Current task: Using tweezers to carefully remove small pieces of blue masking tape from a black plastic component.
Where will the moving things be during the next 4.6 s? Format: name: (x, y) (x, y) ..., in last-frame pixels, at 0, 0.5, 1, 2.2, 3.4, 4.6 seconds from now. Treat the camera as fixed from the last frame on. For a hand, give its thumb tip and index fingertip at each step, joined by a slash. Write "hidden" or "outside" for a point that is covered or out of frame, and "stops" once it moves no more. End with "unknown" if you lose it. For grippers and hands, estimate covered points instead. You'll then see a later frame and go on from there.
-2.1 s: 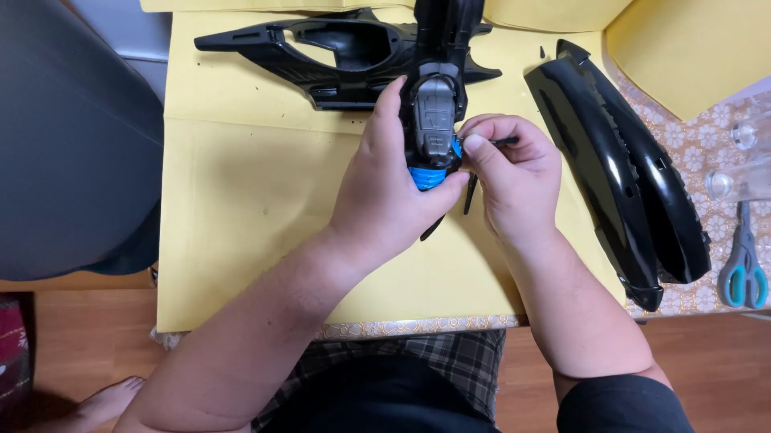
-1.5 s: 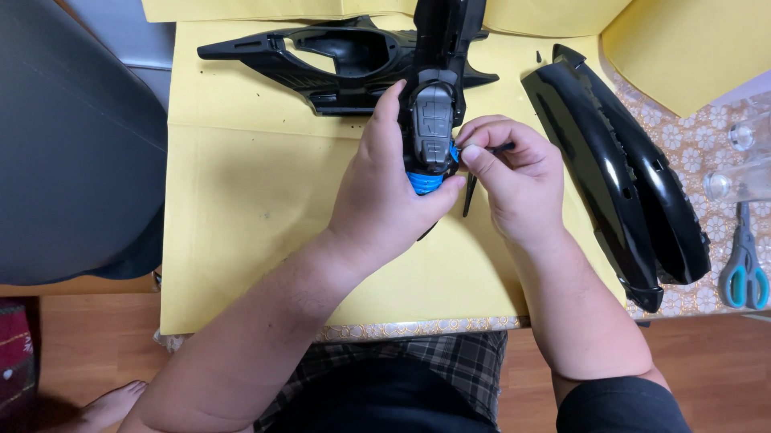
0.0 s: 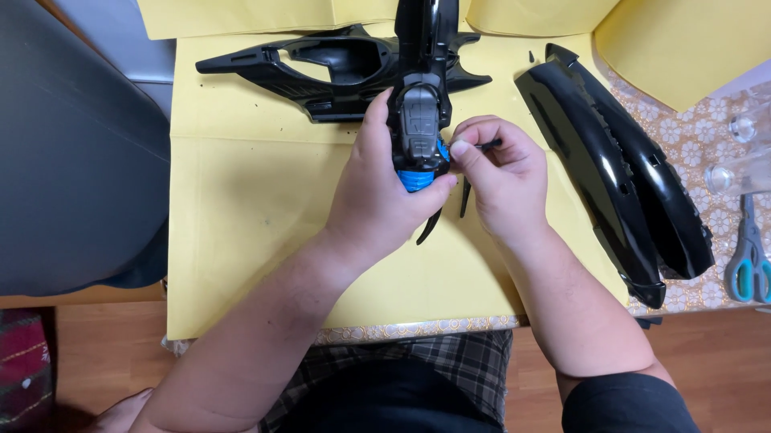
black plastic component with blue tape: (420, 114) (426, 117) (428, 116) (436, 140) (429, 118) (408, 115)
thin black metal-tipped tool: (484, 146) (491, 142) (495, 147) (486, 163) (486, 155) (494, 165)
left hand: (452, 178)/(393, 92) (454, 182)/(397, 94) (452, 182)/(407, 87) (443, 184)/(413, 132) (459, 188)/(390, 90) (457, 189)/(419, 122)
right hand: (454, 146)/(462, 149) (462, 139)/(469, 143) (463, 150)/(471, 154) (458, 165)/(464, 171) (457, 153)/(462, 158) (470, 150)/(472, 147)

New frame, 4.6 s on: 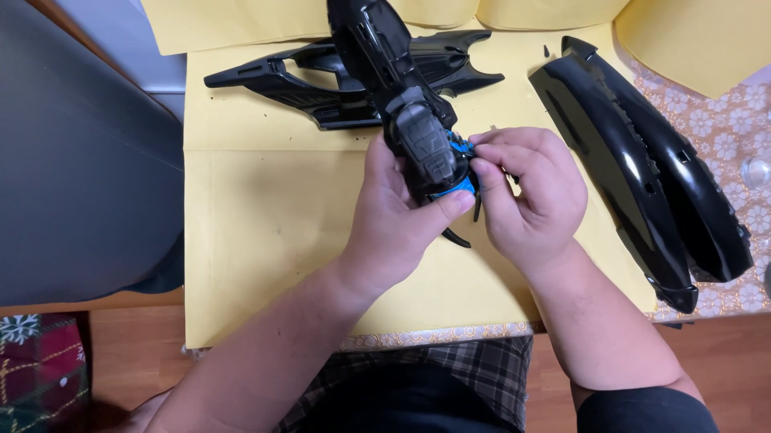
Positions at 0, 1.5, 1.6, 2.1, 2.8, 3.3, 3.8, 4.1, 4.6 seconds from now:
black plastic component with blue tape: (416, 123) (426, 126) (426, 127) (428, 127) (432, 131) (428, 126) stops
left hand: (468, 197)/(427, 129) (470, 199)/(434, 130) (470, 199)/(436, 131) (468, 199)/(433, 133) (469, 205)/(437, 141) (465, 198)/(439, 134) (464, 196)/(441, 137) (468, 203)/(443, 145) (465, 198)/(438, 139)

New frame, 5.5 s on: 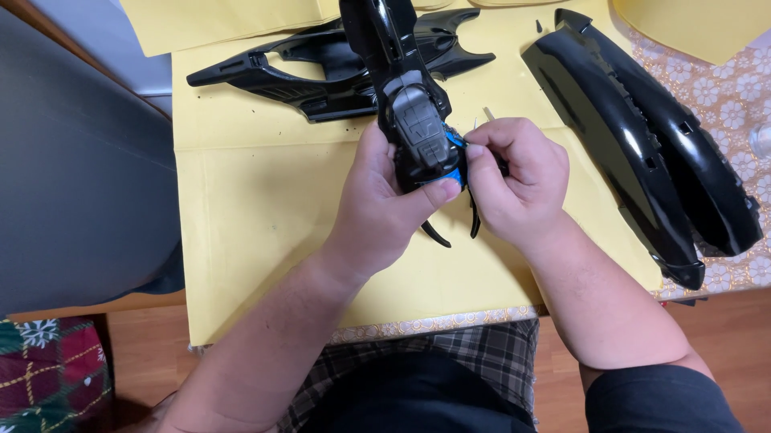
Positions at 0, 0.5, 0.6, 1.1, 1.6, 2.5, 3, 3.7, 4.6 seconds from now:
black plastic component with blue tape: (416, 113) (415, 112) (416, 112) (416, 112) (435, 119) (381, 206) stops
thin black metal-tipped tool: (499, 161) (495, 160) (494, 157) (498, 159) (513, 145) (460, 195) (407, 223) hidden hidden
left hand: (454, 185)/(426, 130) (454, 184)/(428, 126) (455, 182)/(428, 128) (455, 184)/(430, 129) (445, 186)/(412, 90) (342, 257)/(373, 204) (344, 220)/(357, 198) (352, 220)/(362, 203) (350, 220)/(366, 201)
right hand: (480, 143)/(475, 147) (478, 144)/(473, 149) (477, 139)/(470, 144) (479, 144)/(474, 149) (512, 118)/(508, 116) (435, 198)/(426, 194) (394, 221)/(392, 222) (390, 209)/(375, 221) (398, 207)/(379, 219)

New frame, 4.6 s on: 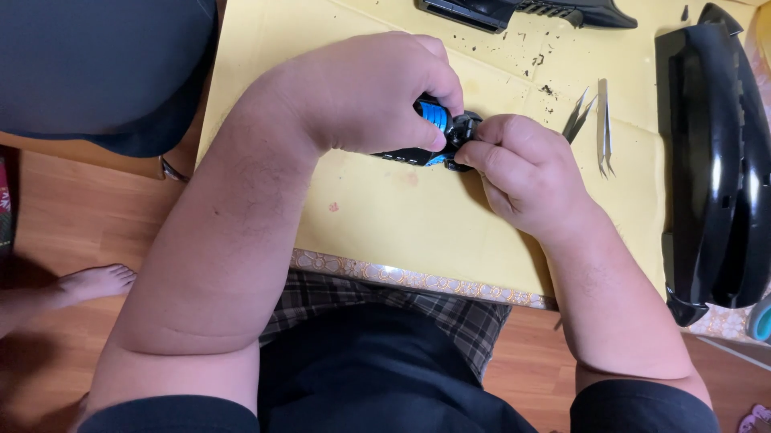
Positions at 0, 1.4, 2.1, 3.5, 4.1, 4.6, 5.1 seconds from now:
black plastic component with blue tape: (453, 140) (450, 138) (450, 138) (450, 138) (450, 138) (455, 142) (533, 61)
thin black metal-tipped tool: hidden (538, 124) (551, 133) (548, 127) (541, 129) (589, 102) (669, 168)
right hand: (486, 144)/(460, 150) (529, 113)/(520, 116) (539, 121)/(530, 119) (535, 114)/(526, 115) (521, 114)/(515, 114) (584, 92)/(577, 86) (658, 136)/(658, 126)

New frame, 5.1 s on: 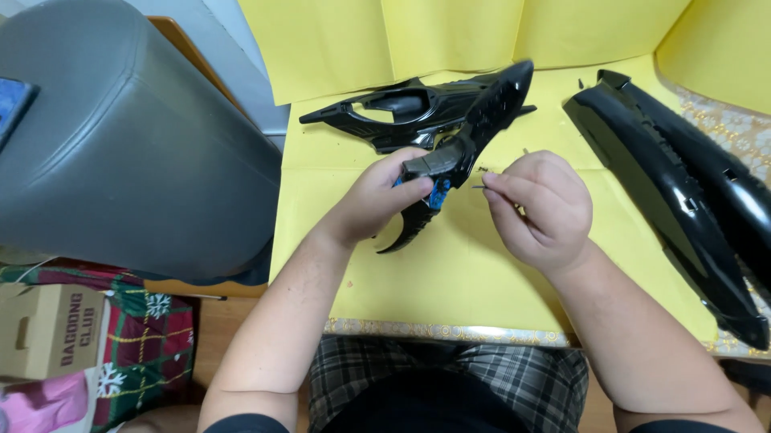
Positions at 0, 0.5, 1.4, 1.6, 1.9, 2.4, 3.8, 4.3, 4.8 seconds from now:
black plastic component with blue tape: (451, 156) (460, 147) (462, 158) (461, 158) (462, 158) (456, 158) (469, 164) stops
thin black metal-tipped tool: (506, 200) (500, 193) (497, 195) (496, 196) (498, 193) (496, 198) (502, 199) (499, 204) (491, 208)
left hand: (437, 183)/(443, 165) (455, 206)/(452, 156) (457, 212)/(450, 158) (458, 213)/(450, 161) (458, 213)/(451, 159) (454, 211)/(448, 161) (462, 218)/(431, 148) stops
right hand: (489, 183)/(479, 179) (484, 186)/(484, 187) (478, 184)/(479, 190) (478, 185)/(479, 190) (480, 181)/(479, 185) (475, 183)/(475, 188) (482, 191)/(484, 199) (479, 191)/(481, 196) (476, 191)/(475, 195)

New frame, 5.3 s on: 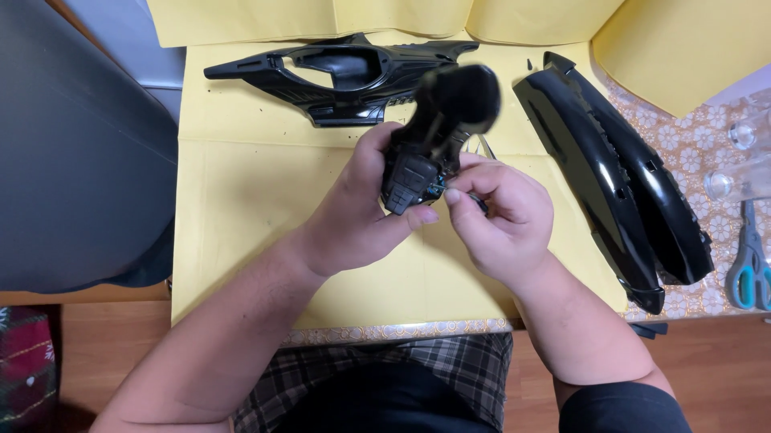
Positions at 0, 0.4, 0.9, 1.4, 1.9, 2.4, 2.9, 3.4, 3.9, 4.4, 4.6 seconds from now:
black plastic component with blue tape: (425, 149) (425, 143) (433, 135) (435, 139) (436, 137) (437, 135) (437, 134) (436, 137) (439, 139) stops
left hand: (431, 212)/(403, 134) (436, 211)/(412, 134) (445, 209)/(421, 143) (444, 213)/(424, 146) stops
right hand: (452, 189)/(456, 198) (456, 185)/(459, 188) (459, 181)/(461, 185) (462, 179)/(463, 184) (466, 177)/(467, 186) (464, 178)/(462, 185) (462, 180)/(461, 183) (462, 183)/(466, 185) (461, 184)/(463, 189) (471, 186)/(466, 188) (464, 180)/(465, 184)

